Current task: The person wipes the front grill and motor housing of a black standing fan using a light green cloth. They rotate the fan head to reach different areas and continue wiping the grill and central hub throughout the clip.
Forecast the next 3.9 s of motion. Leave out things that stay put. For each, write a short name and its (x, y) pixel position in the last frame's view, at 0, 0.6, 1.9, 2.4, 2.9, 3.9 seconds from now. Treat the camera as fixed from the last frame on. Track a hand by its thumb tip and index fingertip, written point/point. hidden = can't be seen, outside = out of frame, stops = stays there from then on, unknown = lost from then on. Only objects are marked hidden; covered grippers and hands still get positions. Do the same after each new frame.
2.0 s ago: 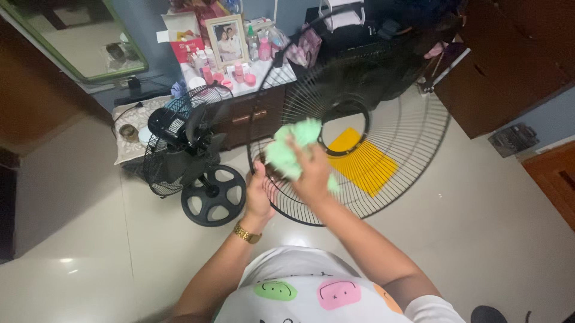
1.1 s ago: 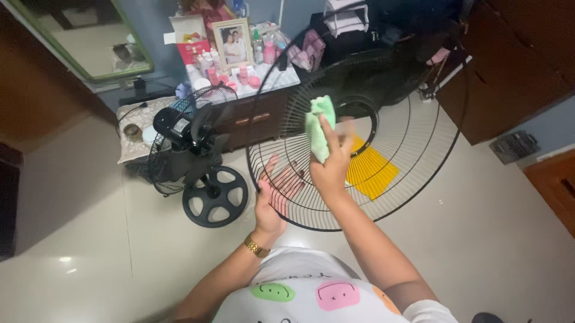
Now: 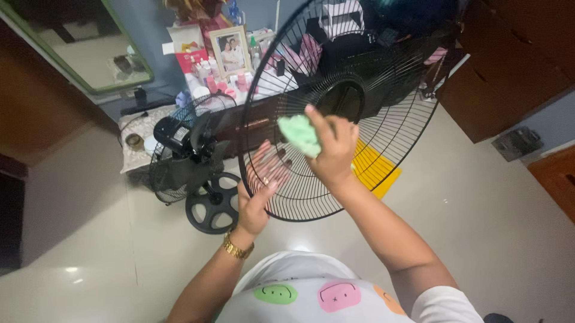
black wire fan grill: (338, 106) (334, 106) (317, 132) (322, 122) (321, 114) (323, 114)
light green cloth: (300, 135) (294, 134) (282, 172) (290, 162) (282, 165) (286, 181)
left hand: (271, 186)/(266, 148) (252, 179)/(258, 151) (203, 154)/(238, 135) (225, 159)/(244, 137) (219, 162)/(243, 139) (218, 169)/(241, 142)
right hand: (302, 134)/(313, 106) (294, 144)/(300, 116) (284, 182)/(275, 161) (283, 172)/(288, 148) (285, 177)/(283, 153) (301, 196)/(285, 168)

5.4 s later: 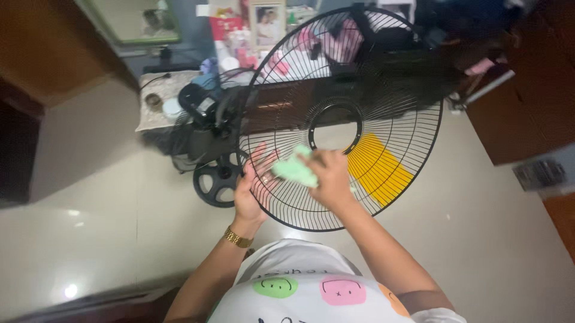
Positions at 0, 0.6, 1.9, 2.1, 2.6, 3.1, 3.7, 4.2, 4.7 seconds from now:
black wire fan grill: (336, 127) (275, 138) (259, 140) (259, 139) (271, 131) (249, 140) (234, 139) (219, 142) (201, 143)
light green cloth: (297, 169) (248, 182) (226, 186) (232, 177) (246, 168) (250, 192) (257, 180) (249, 176) (232, 157)
left hand: (247, 165)/(263, 147) (197, 192)/(213, 171) (175, 193)/(197, 172) (175, 192)/(197, 170) (211, 182)/(173, 166) (238, 173)/(235, 150) (238, 175)/(225, 172) (234, 171)/(225, 172) (232, 168)/(227, 168)
right hand: (306, 183)/(294, 158) (266, 199)/(245, 175) (241, 198)/(218, 177) (247, 187)/(226, 163) (261, 180)/(240, 161) (270, 191)/(242, 187) (277, 181)/(250, 176) (255, 191)/(245, 157) (253, 162)/(235, 136)

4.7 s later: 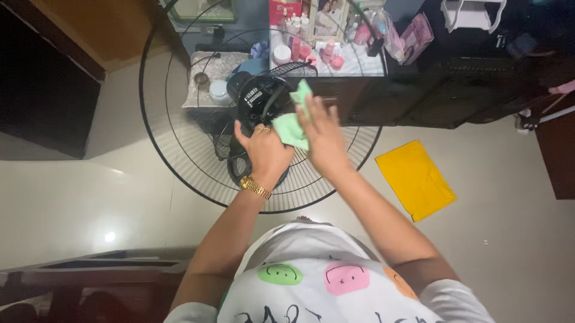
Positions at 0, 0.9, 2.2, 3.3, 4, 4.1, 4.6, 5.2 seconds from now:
black wire fan grill: (265, 103) (277, 134) (277, 102) (266, 117) (269, 136) stops
light green cloth: (293, 122) (347, 93) (295, 99) (295, 94) (286, 146) (293, 141) (297, 115) (282, 113)
left hand: (290, 134)/(285, 133) (295, 129)/(297, 136) (280, 81)/(291, 82) (268, 102)/(278, 106) (267, 112)/(276, 119) (270, 114)/(279, 123) (271, 112)/(280, 117) (274, 120)/(280, 115)
right hand: (312, 131)/(302, 101) (357, 117)/(360, 70) (299, 107)/(299, 87) (300, 112)/(293, 90) (302, 151)/(289, 139) (309, 139)/(298, 126) (308, 126)/(298, 109) (299, 128)/(290, 105)

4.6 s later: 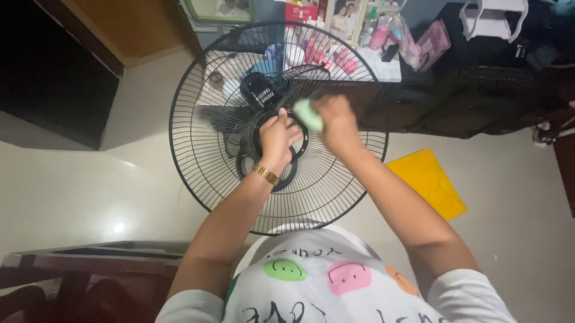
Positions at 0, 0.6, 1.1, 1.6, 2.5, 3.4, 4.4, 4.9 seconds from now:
light green cloth: (308, 116) (294, 113) (282, 123) (295, 128) (308, 109) (298, 111) (302, 133) (295, 149)
right hand: (318, 127)/(310, 110) (309, 128)/(302, 106) (301, 128)/(290, 111) (310, 145)/(302, 126) (322, 117)/(309, 100) (313, 125)/(302, 98) (312, 144)/(305, 123) (307, 161)/(298, 137)

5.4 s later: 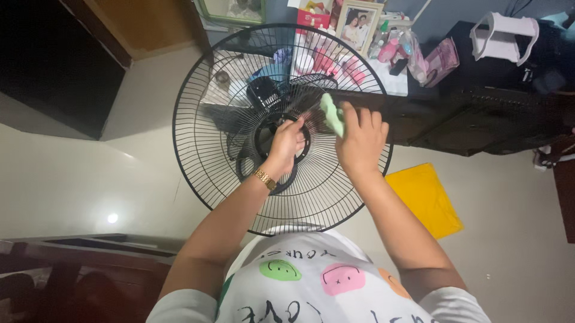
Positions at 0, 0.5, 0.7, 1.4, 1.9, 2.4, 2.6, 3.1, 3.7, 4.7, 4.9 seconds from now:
black wire fan grill: (282, 136) (274, 133) (270, 131) (269, 136) (265, 139) (266, 140) (267, 137) (272, 141) (264, 143) (259, 146) (257, 145)
light green cloth: (332, 115) (306, 149) (311, 138) (308, 128) (305, 131) (309, 137) (347, 121) (343, 102) (292, 145) (302, 147) (284, 179)
left hand: (301, 121)/(298, 126) (303, 112)/(314, 124) (295, 106)/(311, 103) (269, 101)/(280, 92) (260, 106)/(272, 98) (263, 107)/(274, 99) (262, 104)/(273, 96) (297, 117)/(306, 134) (276, 113)/(296, 116) (271, 113)/(275, 129) (284, 124)/(280, 131)
right hand: (345, 133)/(342, 102) (313, 165)/(312, 133) (327, 145)/(320, 118) (324, 144)/(317, 116) (325, 140)/(316, 118) (326, 153)/(318, 131) (355, 140)/(356, 110) (352, 112)/(347, 87) (308, 154)/(298, 137) (319, 161)/(308, 133) (293, 182)/(280, 171)

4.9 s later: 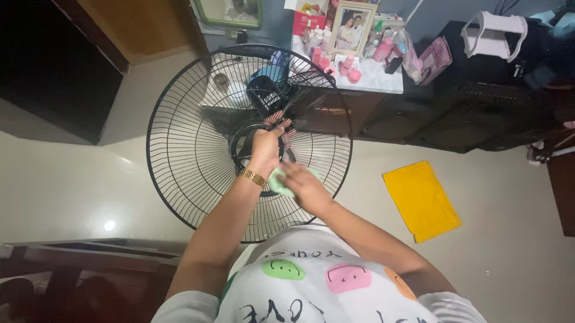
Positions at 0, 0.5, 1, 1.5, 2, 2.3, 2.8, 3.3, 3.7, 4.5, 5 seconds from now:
black wire fan grill: (254, 147) (255, 145) (254, 137) (292, 141) (330, 164) (334, 144) (373, 135) (374, 144) (370, 136) (380, 125) (368, 117)
light green cloth: (282, 181) (292, 147) (347, 131) (361, 94) (341, 106) (367, 88) (318, 96) (384, 107) (345, 125) (356, 120) (334, 125)
left hand: (281, 125)/(277, 133) (286, 127)/(286, 128) (276, 109)/(273, 101) (301, 138)/(300, 131) (282, 120)/(287, 104) (275, 110)/(276, 95) (291, 117)/(295, 106) (298, 128)/(298, 113) (296, 135)/(294, 117) (298, 149)/(287, 127) (279, 118)/(294, 111)
right hand: (292, 183)/(278, 173) (303, 163)/(297, 143) (353, 135)/(368, 123) (368, 97)/(375, 90) (362, 107)/(353, 85) (372, 96)/(386, 75) (304, 123)/(307, 88) (345, 123)/(359, 91) (330, 151)/(329, 119) (338, 138)/(366, 113) (336, 153)/(331, 126)

